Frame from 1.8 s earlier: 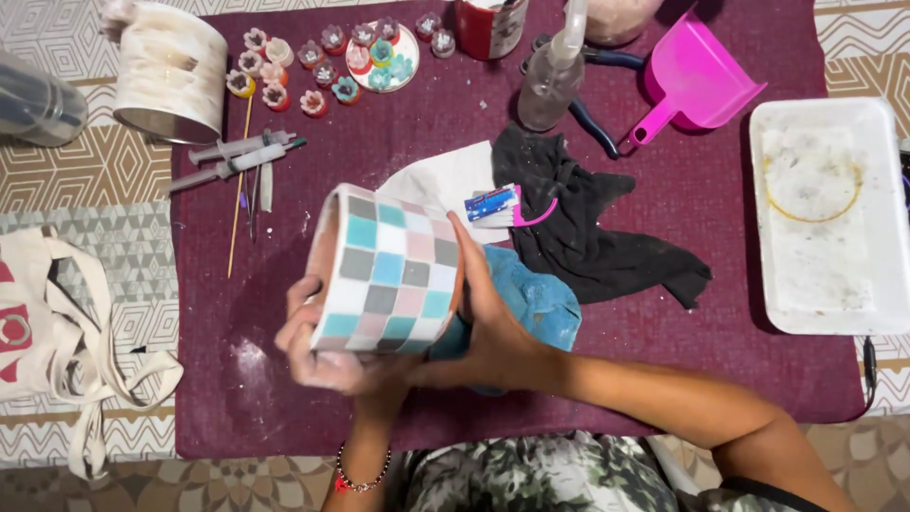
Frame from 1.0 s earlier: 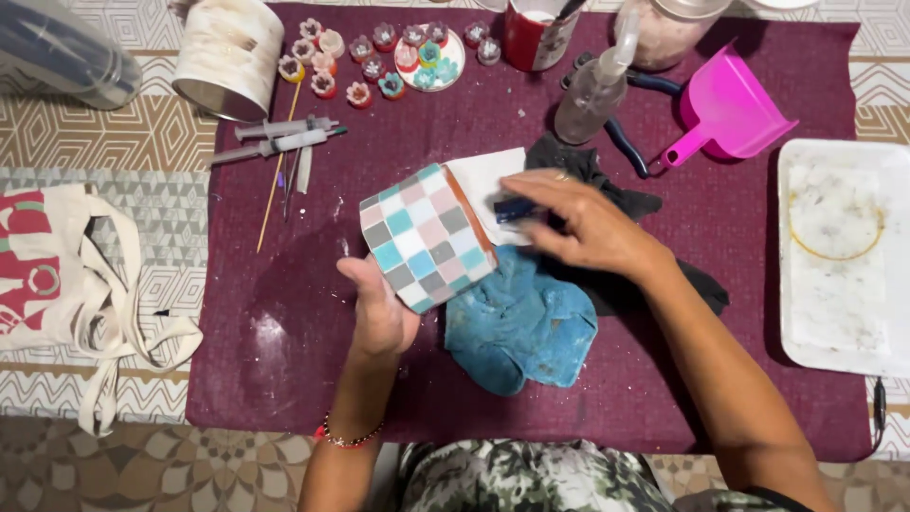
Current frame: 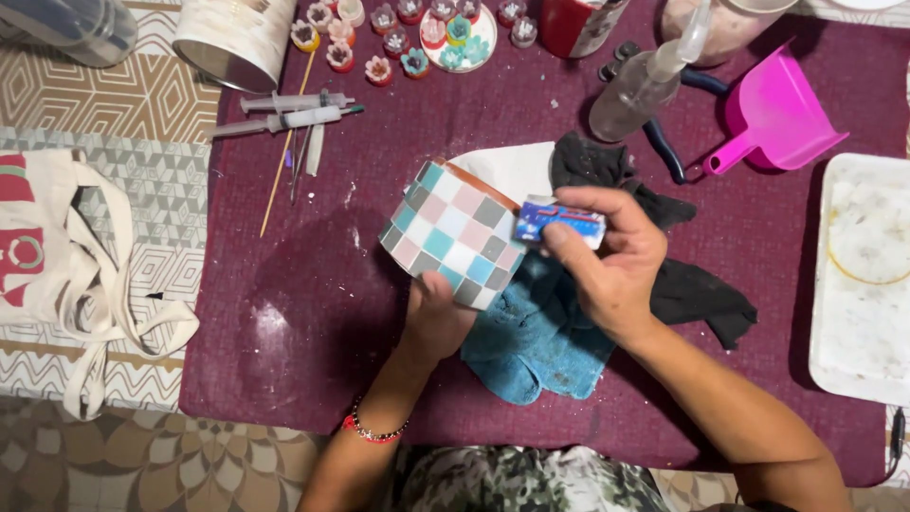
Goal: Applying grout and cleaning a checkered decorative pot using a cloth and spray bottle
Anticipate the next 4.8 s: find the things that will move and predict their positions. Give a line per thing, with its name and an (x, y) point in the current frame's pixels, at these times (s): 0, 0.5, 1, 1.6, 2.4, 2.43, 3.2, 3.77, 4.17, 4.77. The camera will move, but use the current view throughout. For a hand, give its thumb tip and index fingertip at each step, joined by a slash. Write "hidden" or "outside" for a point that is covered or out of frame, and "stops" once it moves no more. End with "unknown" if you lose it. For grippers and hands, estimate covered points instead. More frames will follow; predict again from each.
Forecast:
checkered mosaic pot: (455, 235) (458, 237) (457, 234) (464, 234) (459, 231) (459, 231) (468, 234) stops
blue razor blade packet: (560, 225) (539, 249) (534, 245) (514, 262) (507, 257) (506, 260) (515, 260) (603, 178) (576, 222) (570, 232)
left hand: (438, 266)/(457, 225) (467, 292)/(479, 280) (469, 294)/(483, 277) (450, 269)/(465, 236) (451, 251)/(478, 247) (447, 250)/(478, 238) (476, 289)/(480, 280) (466, 275)/(475, 260) (475, 267)/(486, 227) (451, 273)/(460, 241)
right hand: (552, 227)/(564, 200) (515, 257)/(538, 237) (515, 252)/(540, 237) (501, 272)/(521, 252) (498, 268)/(510, 246) (497, 269)/(509, 249) (503, 267)/(515, 245) (609, 191)/(624, 155) (547, 227)/(571, 202) (539, 234)/(551, 219)

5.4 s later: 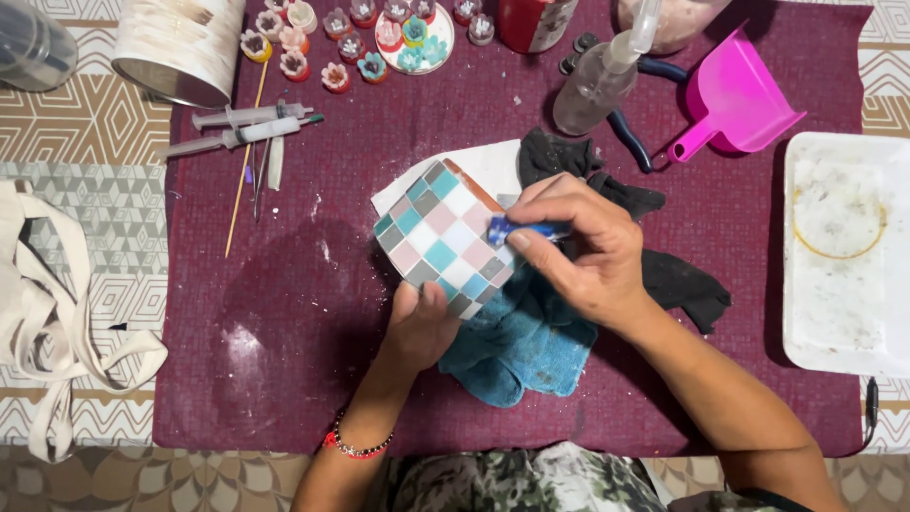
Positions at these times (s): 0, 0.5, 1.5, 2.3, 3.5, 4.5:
blue razor blade packet: (526, 230) (549, 230) (499, 244) (495, 242) (550, 220) (488, 283)
left hand: (432, 290)/(439, 262) (460, 286)/(454, 275) (396, 248)/(419, 201) (397, 236)/(426, 193) (522, 301)/(496, 265) (523, 284)/(500, 281)
right hand: (512, 230)/(515, 214) (524, 231)/(527, 217) (502, 242)/(497, 241) (499, 238)/(494, 235) (529, 220)/(548, 202) (472, 279)/(483, 267)

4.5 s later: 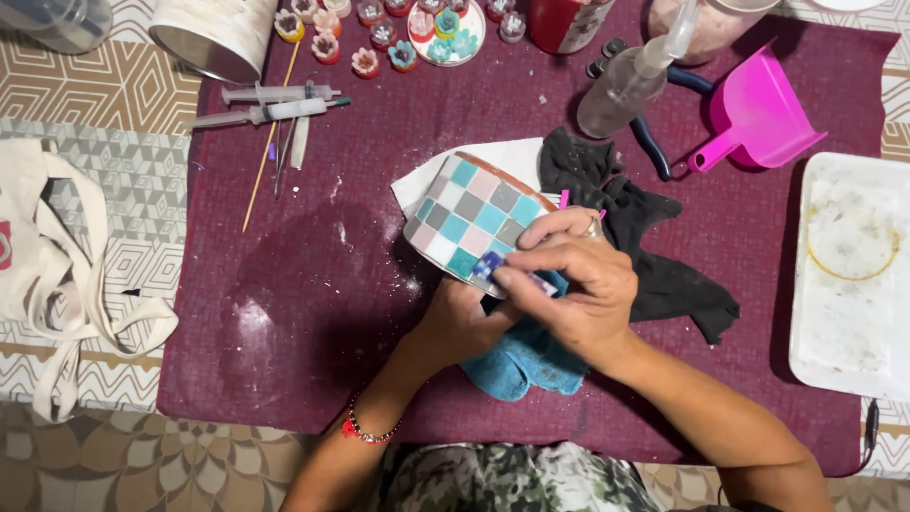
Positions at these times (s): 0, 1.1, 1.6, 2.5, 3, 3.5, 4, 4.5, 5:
checkered mosaic pot: (476, 222) (474, 219) (479, 217) (479, 248) (470, 247) (467, 247) (467, 246) (470, 247) (485, 240)
blue razor blade packet: (512, 274) (517, 274) (600, 197) (636, 216) (653, 234) (650, 244) (654, 246) (656, 247) (595, 194)
left hand: (546, 278)/(523, 274) (539, 273)/(515, 273) (538, 293)/(507, 265) (507, 310)/(483, 277) (499, 309)/(464, 277) (488, 311)/(457, 279) (492, 317)/(466, 277) (492, 324)/(472, 279) (494, 322)/(476, 276)
right hand: (497, 269)/(509, 259) (494, 274)/(508, 266) (584, 201)/(596, 199) (562, 216)/(569, 199) (558, 232)/(565, 223) (552, 241)/(562, 230) (551, 240)/(560, 235) (552, 246)/(563, 239) (577, 167)/(558, 170)

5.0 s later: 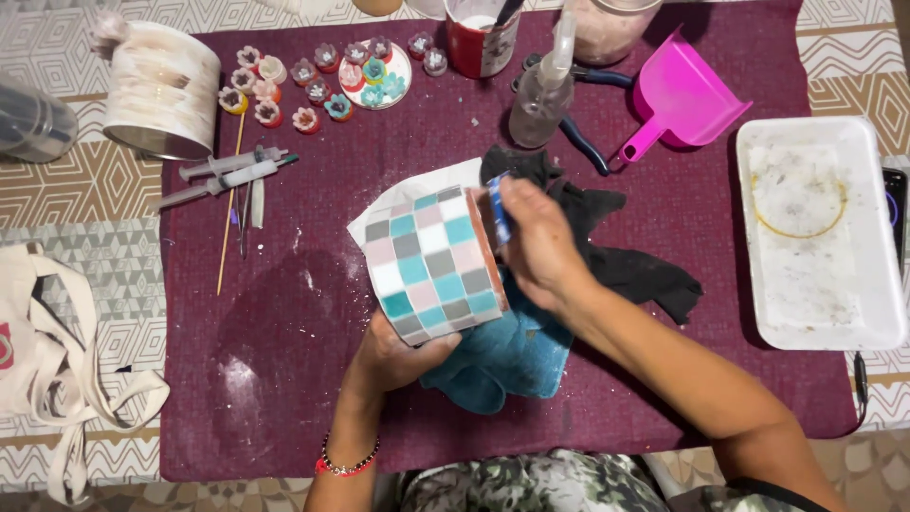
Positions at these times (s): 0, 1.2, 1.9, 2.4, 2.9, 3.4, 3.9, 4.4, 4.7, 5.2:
checkered mosaic pot: (434, 265) (369, 215) (373, 225) (365, 233) (385, 243) (397, 261) (390, 255) (377, 249) (370, 246) (394, 251)
blue razor blade packet: (498, 209) (472, 220) (456, 231) stops
blue cloth: (503, 347) (503, 347) (475, 343) (505, 323) (483, 332) (479, 322) (498, 316) (496, 311) (496, 309) (486, 317)
left hand: (456, 341)/(433, 300) (321, 260)/(317, 192) (374, 274)/(338, 212) (311, 282)/(335, 196) (350, 276)/(351, 205) (378, 297)/(372, 212) (366, 286)/(360, 203) (354, 286)/(345, 208) (358, 282)/(348, 196) (405, 314)/(387, 248)
right hand: (502, 182)/(486, 188) (488, 223)/(487, 212) (472, 293)/(483, 287) (624, 247)/(607, 257) (472, 308)/(457, 288) (449, 318)/(418, 304) (446, 318)/(427, 314) (446, 313)/(435, 316) (441, 309)/(433, 314) (458, 270)/(437, 244)

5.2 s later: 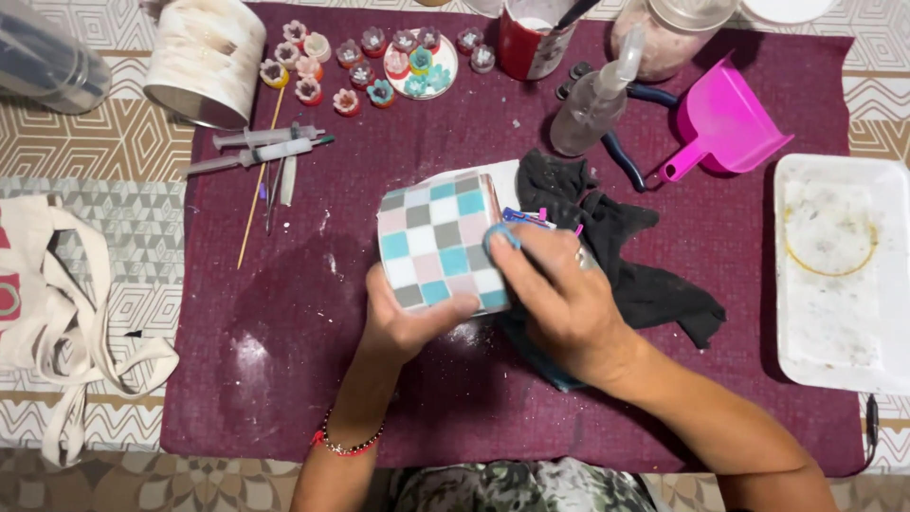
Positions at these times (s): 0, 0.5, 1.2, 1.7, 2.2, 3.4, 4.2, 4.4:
checkered mosaic pot: (442, 243) (439, 239) (465, 264) (430, 270) (441, 284) stops
blue cloth: (543, 321) (547, 327) (573, 328) (557, 326) (557, 322) (554, 334) (552, 311) (554, 328)
left hand: (445, 308)/(436, 239) (456, 301)/(445, 249) (486, 334)/(474, 284) (443, 339)/(438, 290) (440, 359)/(443, 318) (448, 346)/(435, 316) (442, 347)/(438, 311) (441, 352)/(441, 315)
right hand: (513, 271)/(496, 241) (518, 264)/(497, 248) (542, 237)/(522, 216) (541, 266)/(524, 270) (534, 252)/(516, 260) (511, 295)/(509, 295) (503, 331)/(504, 339) (524, 296)/(524, 280)

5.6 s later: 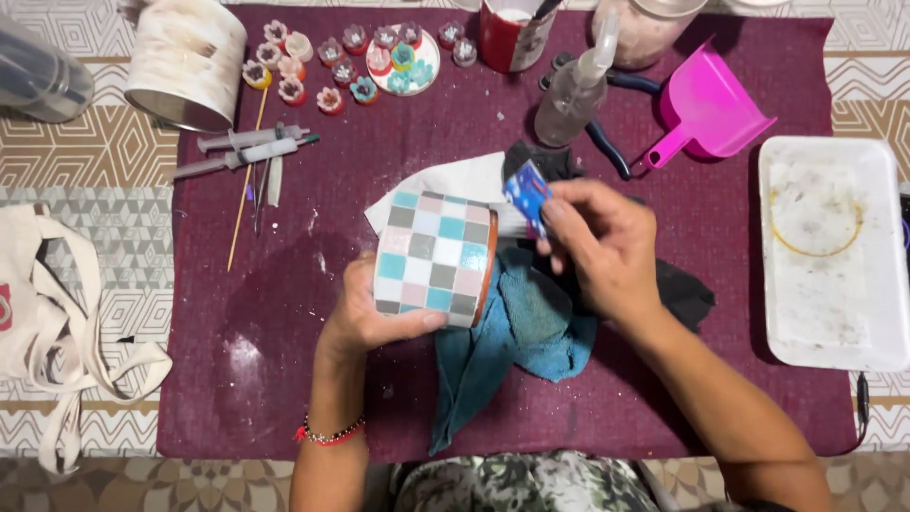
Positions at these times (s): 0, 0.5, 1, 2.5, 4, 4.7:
blue razor blade packet: (530, 196) (541, 220) (543, 229) (541, 244) (546, 235) (528, 261)
left hand: (445, 316)/(420, 303) (452, 309)/(424, 299) (456, 309)/(424, 302) (462, 303)/(430, 298) (470, 307)/(428, 302) (469, 294)/(429, 293)
right hand: (547, 202)/(540, 202) (517, 231)/(528, 203) (522, 225)/(542, 247) (505, 243)/(532, 268) (513, 233)/(538, 254) (486, 261)/(514, 281)

